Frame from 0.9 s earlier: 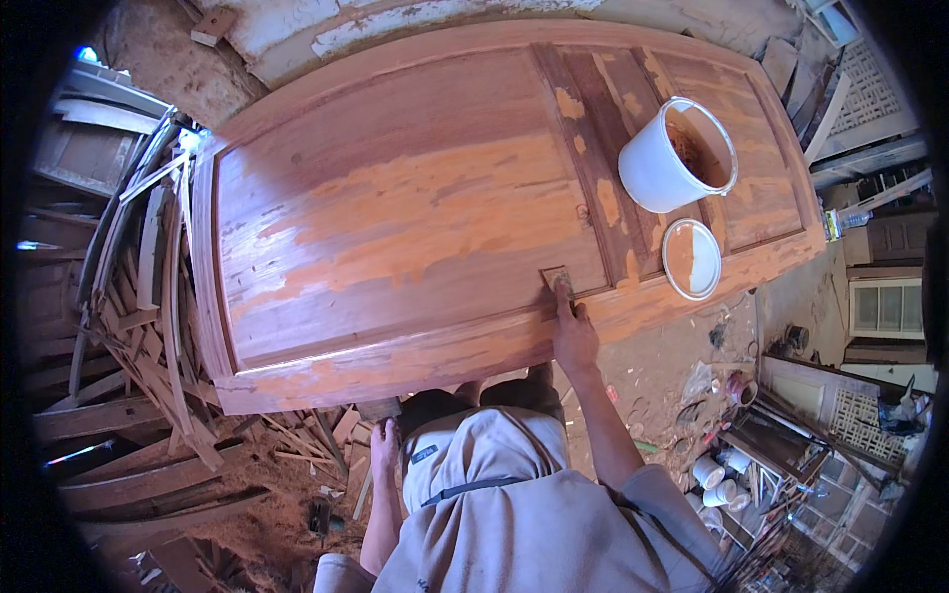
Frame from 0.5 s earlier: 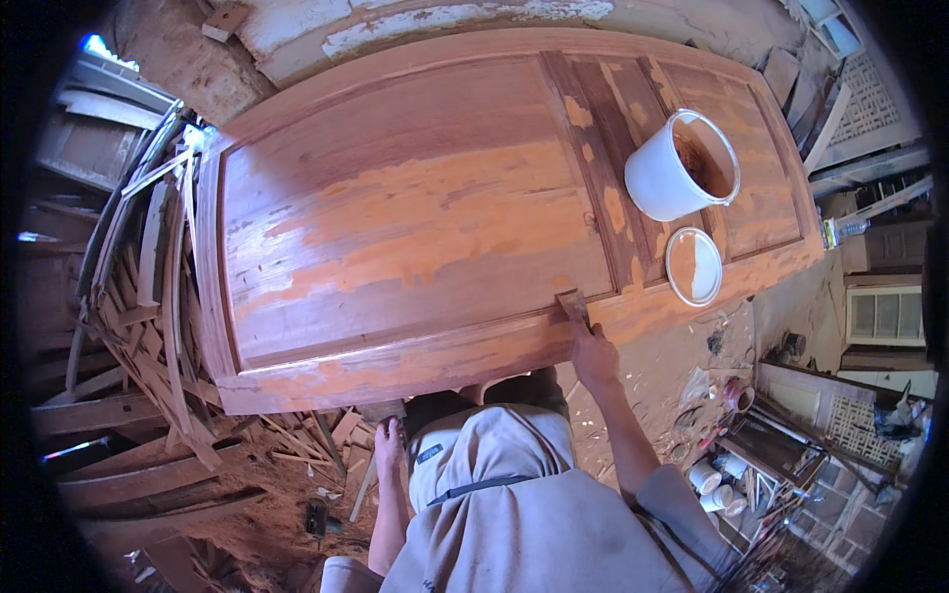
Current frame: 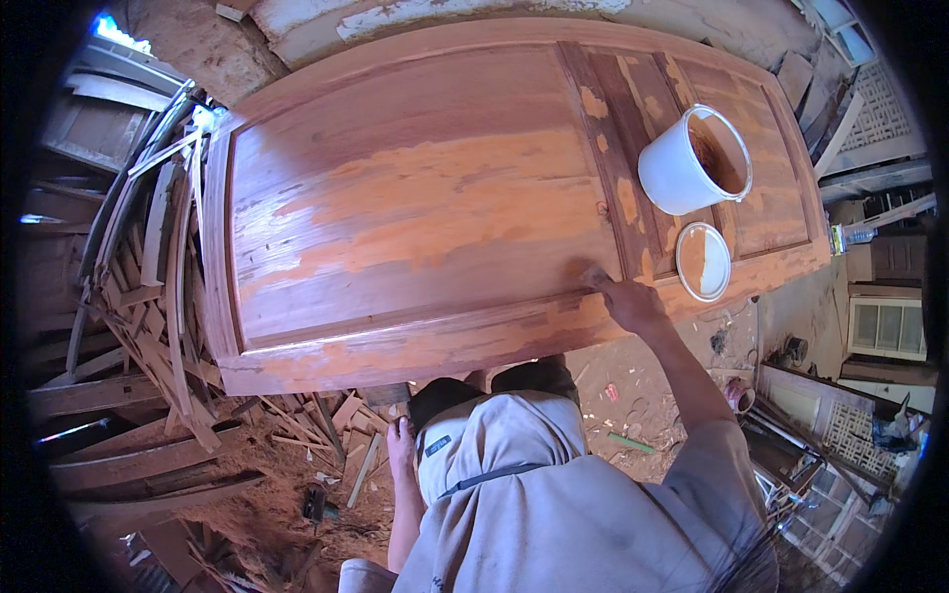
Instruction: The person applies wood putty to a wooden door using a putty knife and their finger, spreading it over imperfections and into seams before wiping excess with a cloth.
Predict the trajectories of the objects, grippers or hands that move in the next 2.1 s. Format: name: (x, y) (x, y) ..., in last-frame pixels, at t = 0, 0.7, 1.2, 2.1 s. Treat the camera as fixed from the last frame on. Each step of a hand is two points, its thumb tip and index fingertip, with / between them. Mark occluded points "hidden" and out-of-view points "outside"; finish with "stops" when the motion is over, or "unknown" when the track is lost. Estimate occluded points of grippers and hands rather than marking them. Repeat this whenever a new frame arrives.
narrow putty knife: (596, 279) (569, 279) (625, 313) (559, 352)
left hand: (400, 419)/(405, 420) (386, 407)/(391, 405) (401, 425)/(402, 427) (396, 417)/(392, 421)
right hand: (604, 298)/(589, 279) (588, 297)/(574, 277) (627, 322)/(621, 330) (556, 355)/(553, 353)

